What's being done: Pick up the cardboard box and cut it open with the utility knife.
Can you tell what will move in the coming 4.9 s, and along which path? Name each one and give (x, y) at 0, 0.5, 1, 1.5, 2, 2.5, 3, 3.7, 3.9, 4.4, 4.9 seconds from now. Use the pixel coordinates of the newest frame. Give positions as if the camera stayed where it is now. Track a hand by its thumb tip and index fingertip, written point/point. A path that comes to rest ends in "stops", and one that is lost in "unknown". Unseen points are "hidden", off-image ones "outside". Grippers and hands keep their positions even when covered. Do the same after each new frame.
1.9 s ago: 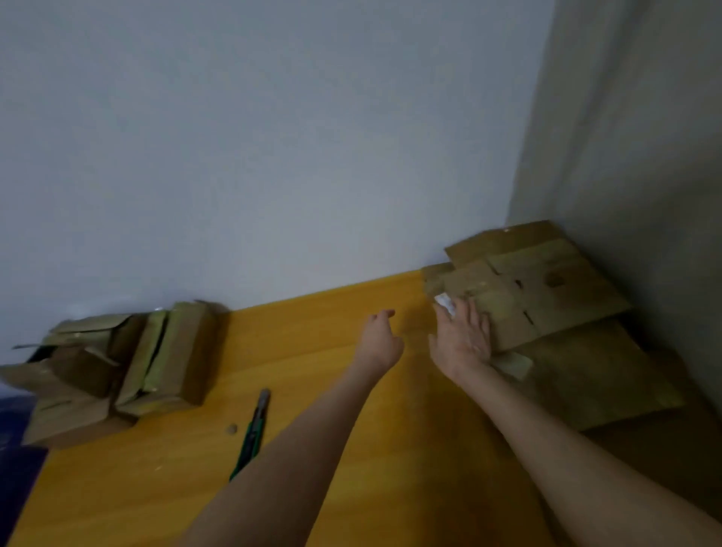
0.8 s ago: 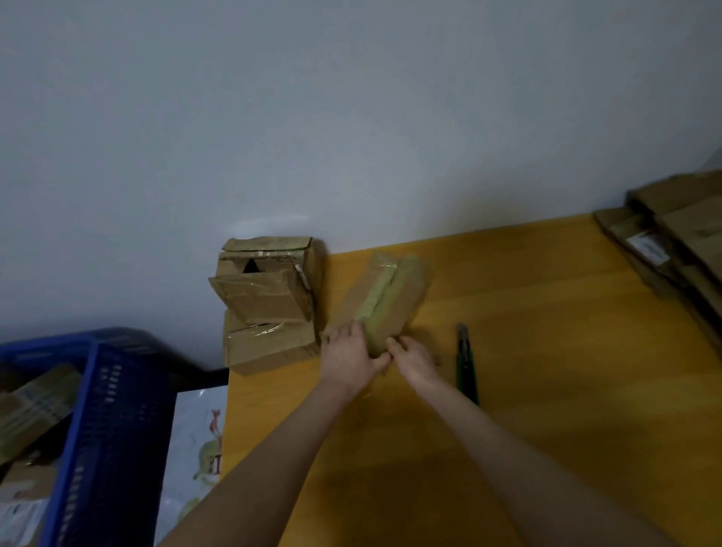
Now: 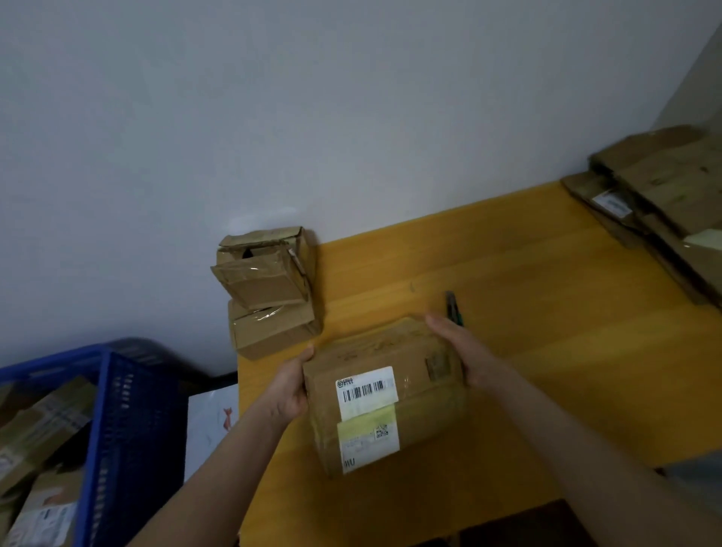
taped cardboard box with barcode label: (386, 395) (356, 373) (365, 355) (370, 356) (361, 363) (353, 372) (358, 374) (363, 373) (366, 370) (370, 365) (372, 363)
green utility knife: (455, 314) (455, 314) (457, 337) (443, 333) (386, 364) (366, 367) (370, 364) (409, 356) (438, 350) (456, 336) (461, 384)
left hand: (316, 348)/(333, 363) (356, 381)/(333, 319) (359, 402)/(360, 326) (362, 400)/(354, 320) (341, 406)/(319, 326) (330, 408)/(319, 329) (330, 409)/(319, 330) (330, 409)/(317, 330) (331, 409)/(318, 330) (337, 405)/(319, 327) (383, 402)/(379, 316)
right hand: (417, 318)/(414, 317) (390, 311)/(407, 332) (445, 342)/(470, 332) (433, 336)/(442, 331) (385, 369)/(376, 342) (363, 365)/(346, 348) (379, 354)/(355, 354) (411, 351)/(387, 344) (434, 345)/(414, 335) (459, 346)/(450, 329) (453, 374)/(456, 356)

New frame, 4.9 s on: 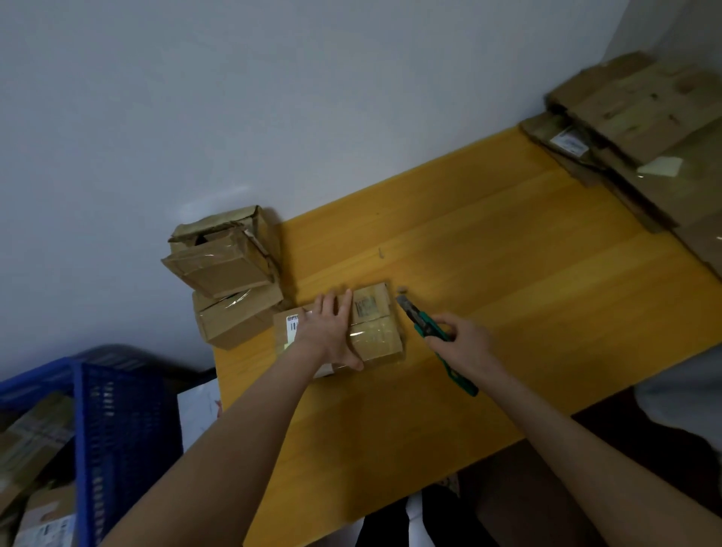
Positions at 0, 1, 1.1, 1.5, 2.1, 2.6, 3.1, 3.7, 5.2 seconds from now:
taped cardboard box with barcode label: (341, 332) (341, 330) (340, 330) (355, 354) (377, 355) (341, 347) (341, 346) (340, 347) (366, 343)
green utility knife: (435, 339) (445, 365) (455, 355) (399, 341) (411, 321) (434, 317) (441, 332) (448, 341) (435, 300)
left hand: (361, 368)/(348, 285) (363, 365)/(348, 286) (363, 364)/(347, 285) (356, 332)/(318, 298) (347, 373)/(398, 309) (364, 377)/(334, 300) (349, 378)/(329, 300) (351, 378)/(329, 301) (365, 354)/(319, 318)
right hand: (425, 331)/(427, 314) (435, 362)/(434, 342) (443, 348)/(445, 336) (395, 330)/(398, 332) (404, 310)/(409, 309) (426, 305)/(428, 301) (430, 327)/(421, 315) (438, 341)/(427, 317) (372, 348)/(382, 333)

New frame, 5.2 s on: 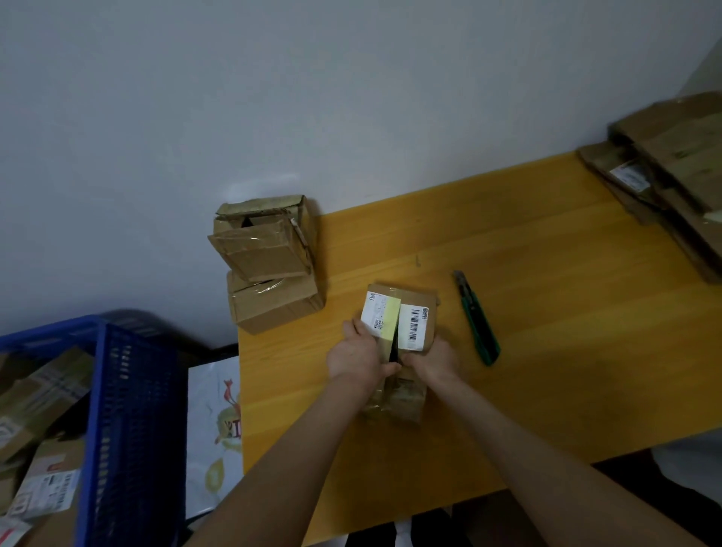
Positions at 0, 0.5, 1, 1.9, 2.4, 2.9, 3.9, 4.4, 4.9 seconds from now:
taped cardboard box with barcode label: (396, 351) (392, 353) (395, 347) (391, 340) (391, 318) (395, 297) (393, 299) (393, 299) (393, 309)
green utility knife: (477, 319) (477, 319) (477, 319) (477, 319) (477, 319) (478, 316) (502, 340) (494, 337) (497, 310)
left hand: (394, 362)/(352, 318) (373, 346)/(361, 341) (362, 341)/(363, 347) (353, 322)/(364, 302) (421, 335)/(427, 296) (419, 335)/(417, 273) (410, 334)/(416, 293) (411, 333)/(413, 294) (416, 315)/(422, 306)
right hand: (402, 357)/(413, 343) (407, 356)/(420, 345) (391, 340)/(458, 323) (431, 345)/(444, 334) (448, 316)/(447, 337) (476, 330)/(493, 319) (501, 357)/(493, 335) (489, 352)/(482, 338) (470, 314)/(498, 308)

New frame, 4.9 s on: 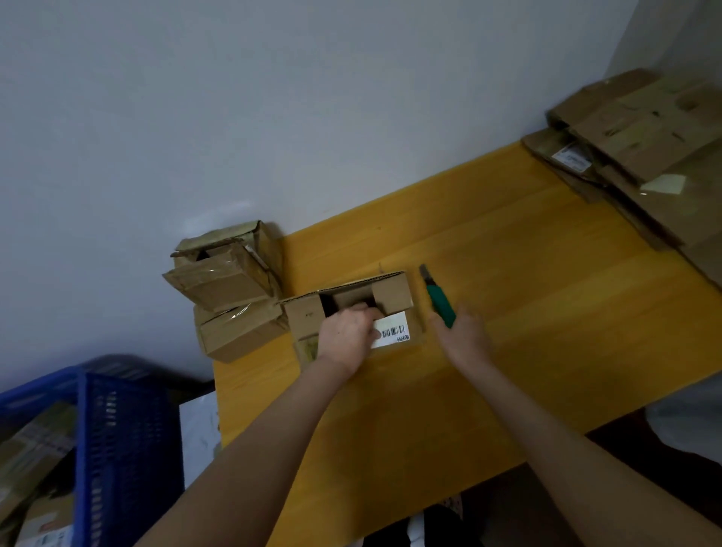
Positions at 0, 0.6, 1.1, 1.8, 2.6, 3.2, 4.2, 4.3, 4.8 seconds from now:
taped cardboard box with barcode label: (352, 319) (351, 323) (346, 343) (334, 293) (368, 310) (345, 308) (358, 303) (365, 301) (358, 301)
green utility knife: (442, 307) (441, 355) stops
left hand: (374, 322)/(381, 312) (331, 323)/(335, 268) (306, 309)/(308, 311) (302, 302)/(235, 290) (280, 357)/(296, 290) (254, 292)/(288, 303) (293, 303)/(307, 293) (290, 304)/(309, 301) (260, 312)/(281, 297)
right hand: (428, 313)/(457, 303) (385, 302)/(402, 291) (379, 299)/(401, 247) (397, 269)/(406, 294) (419, 302)/(417, 306) (409, 314)/(403, 281) (366, 308)/(395, 285) (368, 306)/(417, 287) (438, 289)/(427, 283)

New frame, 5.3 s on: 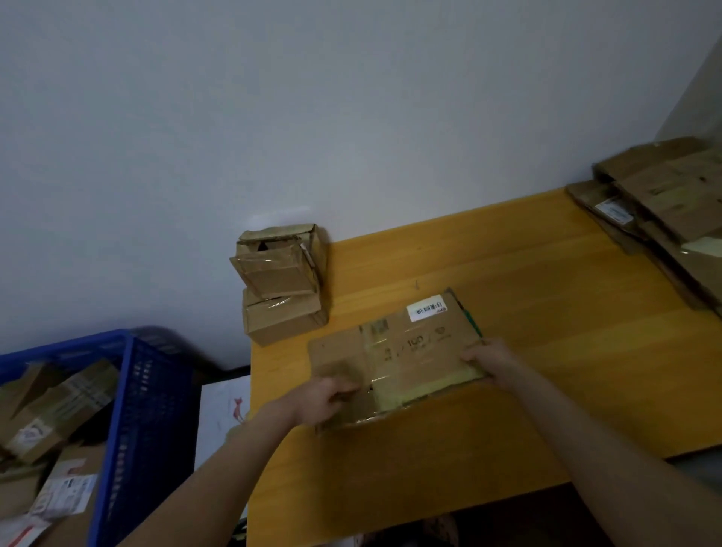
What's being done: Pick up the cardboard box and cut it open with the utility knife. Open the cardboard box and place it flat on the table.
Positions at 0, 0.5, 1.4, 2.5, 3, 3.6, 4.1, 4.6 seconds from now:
taped cardboard box with barcode label: (397, 359) (391, 371) (394, 390) (396, 392) (390, 379) (434, 332) (543, 262) (679, 225)
left hand: (345, 402)/(361, 390) (391, 358)/(374, 322) (393, 366)/(373, 339) (385, 394)/(365, 364) (337, 390)/(304, 369) (374, 321)/(367, 340) (551, 251)/(539, 240) (712, 214)/(692, 204)
right hand: (458, 361)/(464, 354) (409, 342)/(415, 309) (391, 352)/(395, 328) (402, 381)/(406, 350) (446, 388)/(469, 350) (548, 314)/(551, 304) outside outside

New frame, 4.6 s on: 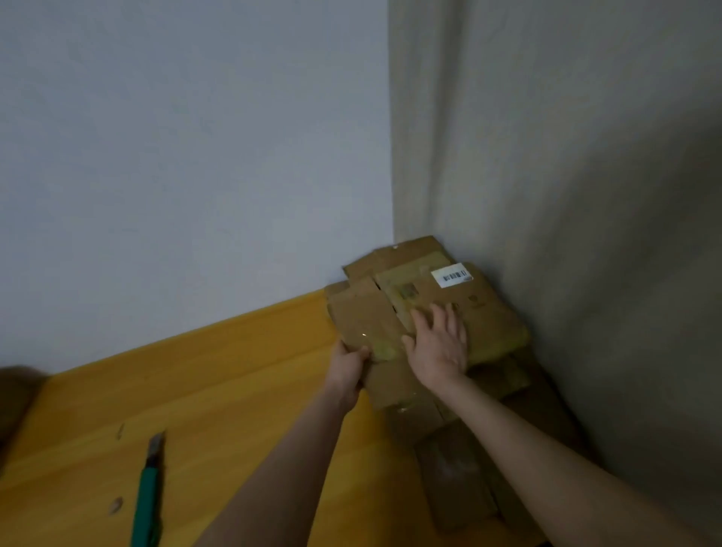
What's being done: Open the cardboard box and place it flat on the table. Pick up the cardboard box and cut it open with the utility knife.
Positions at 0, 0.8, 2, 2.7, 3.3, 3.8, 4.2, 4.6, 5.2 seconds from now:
green utility knife: (148, 496) (148, 496) (148, 496) (148, 496) (148, 496) (144, 488) (105, 501) (63, 536) outside
small taped cardboard box: outside outside outside (4, 426) (41, 536) (62, 530) (55, 510) (60, 523) (64, 521)
left hand: (368, 350)/(362, 335) (272, 388)/(257, 353) outside outside outside outside outside outside outside
right hand: (403, 333)/(413, 303) (325, 364)/(333, 330) outside outside/(46, 423) outside/(12, 533) (110, 527)/(150, 486) (82, 527)/(107, 511) (33, 541)/outside outside/(39, 544)

